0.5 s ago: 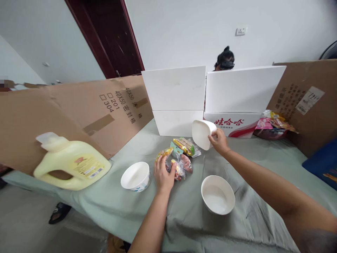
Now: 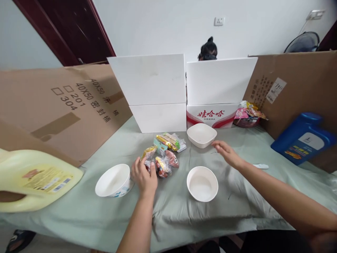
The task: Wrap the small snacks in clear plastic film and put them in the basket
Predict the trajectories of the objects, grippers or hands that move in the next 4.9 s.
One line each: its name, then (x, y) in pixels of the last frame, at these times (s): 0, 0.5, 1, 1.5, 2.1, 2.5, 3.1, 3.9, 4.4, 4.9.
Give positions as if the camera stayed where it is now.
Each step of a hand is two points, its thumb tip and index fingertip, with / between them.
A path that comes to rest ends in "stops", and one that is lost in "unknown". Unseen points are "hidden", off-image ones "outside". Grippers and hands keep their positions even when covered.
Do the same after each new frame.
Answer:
small round white bowl with teal pattern: (202, 184) (234, 142) stops
white utility knife: (260, 167) (260, 167) (255, 165) (241, 164) (257, 186) (265, 166) stops
red-brown snack packet: (172, 160) (172, 160) (179, 163) (210, 177) (213, 179) (208, 173) (207, 174) (213, 163) (205, 137) (205, 137)
clear plastic film sheet: (172, 158) (172, 158) (179, 162) (211, 181) (215, 180) (203, 171) (207, 172) (205, 182) (204, 179) (217, 183)
left hand: (151, 163)/(147, 158) (156, 166)/(153, 160) (177, 160)/(180, 160) (200, 165)/(200, 167) (212, 187)/(213, 174) (189, 160)/(186, 154) (198, 171)/(201, 162) (195, 186)/(195, 169) (199, 186)/(197, 181) (198, 202)/(199, 205)
right hand: (216, 145)/(213, 145) (239, 150)/(239, 149) (253, 169)/(249, 164) (245, 172)/(238, 167) (259, 187)/(250, 186) (235, 178)/(231, 173) (215, 166)/(209, 164) (214, 168)/(210, 158) (223, 187)/(213, 178) (256, 202)/(252, 206)

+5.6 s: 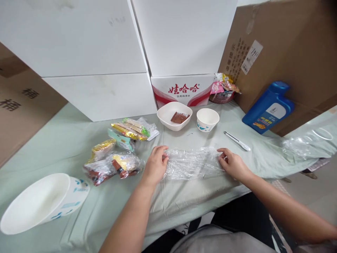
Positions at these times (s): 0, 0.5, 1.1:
left hand: (164, 158)/(168, 149) (169, 159)/(173, 156) (183, 169)/(186, 157)
right hand: (220, 157)/(217, 152) (223, 157)/(221, 149) (206, 173)/(203, 155)

